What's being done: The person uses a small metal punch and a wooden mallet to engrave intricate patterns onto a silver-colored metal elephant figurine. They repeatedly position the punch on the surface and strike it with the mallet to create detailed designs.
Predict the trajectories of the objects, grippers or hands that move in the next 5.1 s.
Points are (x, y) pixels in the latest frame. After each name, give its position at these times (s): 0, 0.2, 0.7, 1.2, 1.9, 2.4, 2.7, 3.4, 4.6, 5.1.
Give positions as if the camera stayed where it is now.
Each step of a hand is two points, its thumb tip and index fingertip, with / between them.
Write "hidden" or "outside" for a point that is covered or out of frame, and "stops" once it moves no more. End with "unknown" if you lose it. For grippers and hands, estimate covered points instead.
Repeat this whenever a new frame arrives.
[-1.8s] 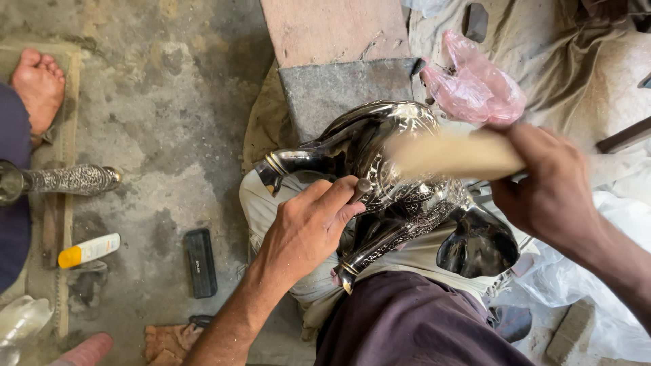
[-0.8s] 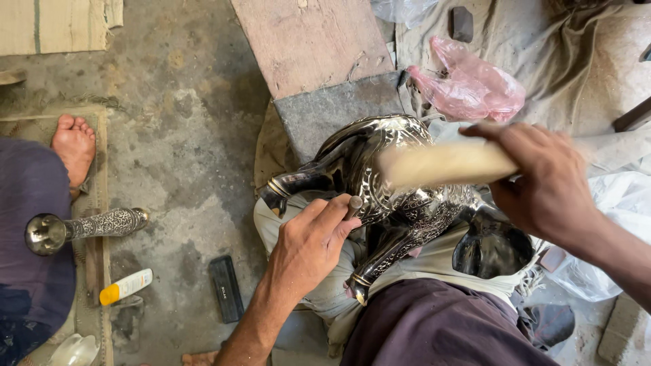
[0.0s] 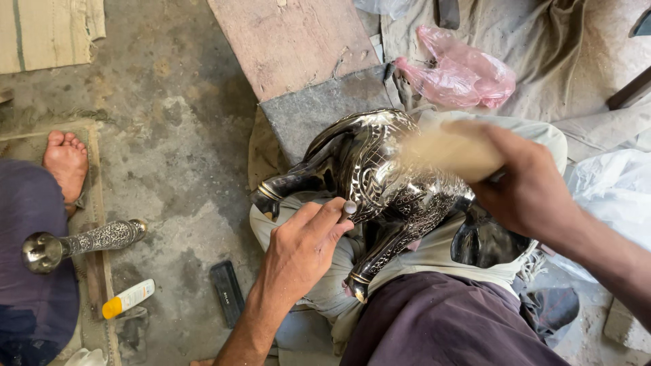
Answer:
wooden mallet stick: (468, 153) (486, 130) (465, 183) (461, 184) (516, 152) (480, 183) (495, 134) (451, 179) (557, 178) (490, 133)
small metal punch: (348, 209) (351, 210) (353, 215) (355, 214) (363, 211) (331, 206) (330, 218) (338, 219) (306, 201) (357, 195)
left hand: (350, 226)/(345, 200) (351, 227)/(348, 201) (352, 232)/(350, 205) (347, 234)/(354, 207) (350, 230)/(355, 203) (338, 224)/(331, 198) (338, 233)/(328, 209) (338, 235)/(334, 207) (329, 213)/(313, 195) (363, 214)/(357, 191)
right hand: (462, 176)/(454, 131) (462, 175)/(459, 138) (479, 190)/(462, 149) (480, 187)/(454, 148) (466, 179)/(485, 127) (493, 194)/(467, 143) (461, 182)/(455, 136) (478, 183)/(446, 146) (523, 195)/(537, 197) (494, 177)/(513, 146)

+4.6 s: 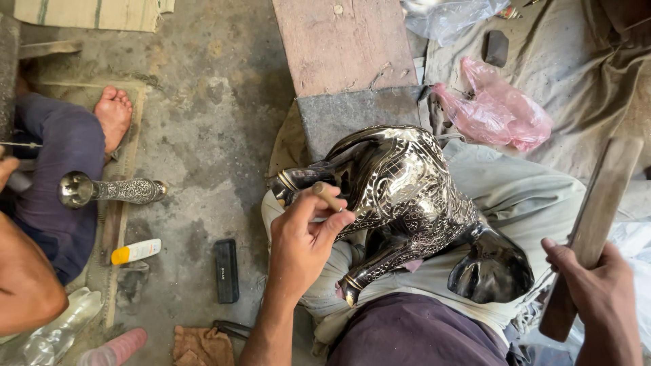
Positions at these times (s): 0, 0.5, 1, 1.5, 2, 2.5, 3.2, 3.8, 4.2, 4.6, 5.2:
wooden mallet stick: (590, 236) (526, 173) (499, 143) (553, 142) (516, 175) (516, 168) (563, 151) (554, 167) (527, 183) (608, 178) (540, 185)
small metal punch: (329, 197) (378, 203) (372, 205) (384, 202) (386, 203) (386, 204) (392, 205) (396, 203) (401, 202) (403, 203) (364, 190)
left hand: (348, 213)/(336, 193) (380, 222)/(379, 199) (377, 220)/(374, 196) (380, 219)/(379, 192) (378, 220)/(381, 195) (374, 219)/(382, 188) (382, 223)/(387, 193) (380, 221)/(390, 191) (381, 222)/(392, 193) (379, 219)/(397, 194) (379, 207)/(368, 189)
right hand: (549, 245)/(565, 251) (521, 218)/(548, 192) (524, 168)/(524, 141) (518, 168)/(525, 165) (546, 184)/(532, 160) (535, 175)/(533, 160) (518, 178)/(526, 170) (527, 193)/(537, 171) (541, 197)/(544, 175) (536, 214)/(544, 202) (530, 226)/(559, 205)

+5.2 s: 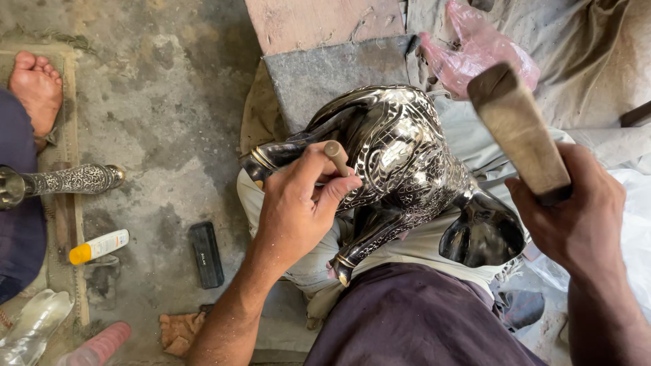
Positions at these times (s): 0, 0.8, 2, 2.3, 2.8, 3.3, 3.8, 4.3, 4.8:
wooden mallet stick: (524, 137) (477, 134) (473, 148) (569, 152) (548, 145) (492, 142) (521, 215) (565, 200) (590, 165)
small metal punch: (339, 160) (361, 157) (381, 165) (293, 160) (325, 168) (300, 186) (224, 160) (207, 125) (223, 147)
engraved metal elephant figurine: (407, 168) (407, 168) (407, 168) (407, 168) (407, 168) (407, 168) (391, 166) (407, 163) (409, 165)
left hand: (358, 178)/(344, 158) (368, 180)/(360, 150) (359, 184)/(369, 160) (315, 170)/(296, 149) (341, 183)/(323, 166) (318, 194)/(303, 180) (238, 165)/(246, 166) (213, 132)/(230, 138) (236, 160)/(250, 159)
right hand: (514, 182)/(543, 158) (530, 163)/(528, 125) (535, 172)/(533, 149) (528, 185)/(559, 182) (503, 183)/(532, 166) (502, 157)/(513, 122) (492, 217)/(493, 213) (521, 222)/(529, 193) (551, 178)/(558, 150)

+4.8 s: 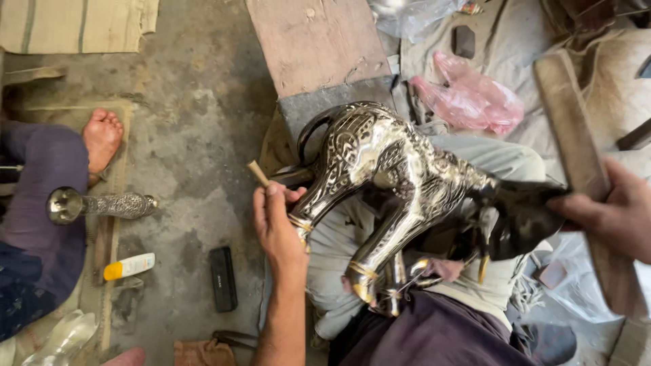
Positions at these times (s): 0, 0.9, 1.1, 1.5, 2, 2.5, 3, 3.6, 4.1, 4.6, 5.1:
wooden mallet stick: (588, 183) (605, 232) (570, 174) (486, 183) (439, 204) (426, 173) (422, 169) (414, 190) (433, 197) (438, 198) (413, 207)
small metal punch: (260, 176) (333, 181) (363, 178) (383, 195) (366, 195) (350, 194) (353, 187) (363, 193) (368, 193) stops
engraved metal elephant figurine: (402, 178) (459, 127) stops
left hand: (270, 186)/(281, 186) (350, 195)/(337, 164) (379, 195)/(372, 170) (387, 213)/(391, 186) (385, 206)/(391, 186) (370, 202)/(362, 185) (368, 198)/(365, 182) (371, 204)/(368, 191) (372, 208)/(374, 185) (375, 207)/(377, 184) (373, 209)/(378, 189)
right hand: (552, 197)/(556, 172) (577, 279)/(600, 253) (515, 275)/(558, 205) (478, 249)/(505, 216) (494, 250)/(510, 215) (483, 229)/(500, 185) (462, 232)/(480, 192) (465, 240)/(480, 204) (464, 244)/(483, 212) (457, 244)/(479, 221) (464, 249)/(476, 220)

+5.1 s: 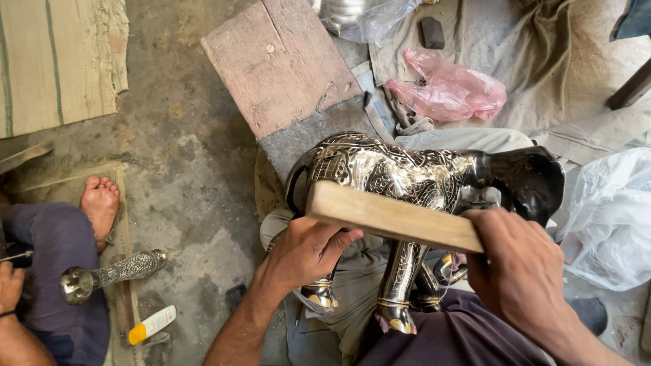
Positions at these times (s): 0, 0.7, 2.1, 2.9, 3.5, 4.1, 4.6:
wooden mallet stick: (405, 220) (418, 206) (399, 218) (418, 201) (499, 173) (406, 211) (490, 138)
small metal punch: (352, 220) (350, 220) hidden (347, 223) (347, 224) (345, 231) (281, 257)
left hand: (360, 236)/(361, 215) (358, 235)/(355, 212) (358, 238)/(358, 216) (356, 236)/(353, 213) (357, 238)/(355, 214) (355, 238)/(351, 212) (304, 256)/(280, 238)
right hand: (464, 253)/(469, 223) (453, 248)/(464, 218) (462, 248)/(469, 215) (457, 248)/(466, 208) (453, 246)/(471, 203) (461, 248)/(462, 207) (490, 233)/(503, 193)

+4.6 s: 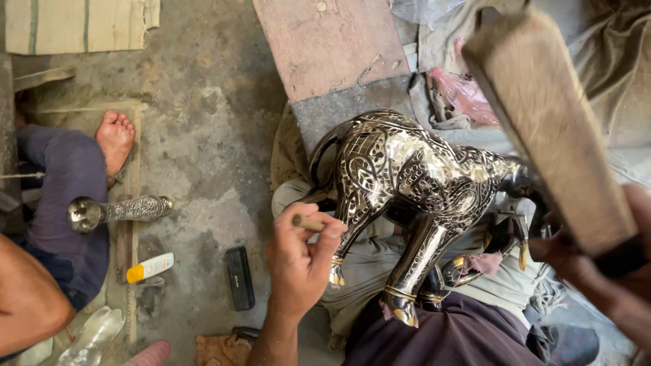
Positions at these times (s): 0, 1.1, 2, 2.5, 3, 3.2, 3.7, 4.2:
wooden mallet stick: (559, 147) (409, 160) (471, 162) (459, 123) (472, 163) (473, 163) (479, 119) (525, 77)
small metal punch: (310, 224) (333, 228) (339, 226) (342, 225) (344, 229) (345, 228) (346, 227) (352, 225)
left hand: (334, 228)/(313, 205) (355, 227)/(344, 216) (357, 232)/(349, 209) (361, 230)/(350, 212) (360, 234)/(351, 211) (359, 233)/(353, 212) stops
right hand: (533, 245)/(557, 207) (479, 166)/(477, 135) (496, 163)/(477, 135) (482, 167)/(482, 137) (488, 165)/(484, 139) (490, 166)/(477, 143) (494, 156)/(479, 135) (488, 159)/(485, 140)

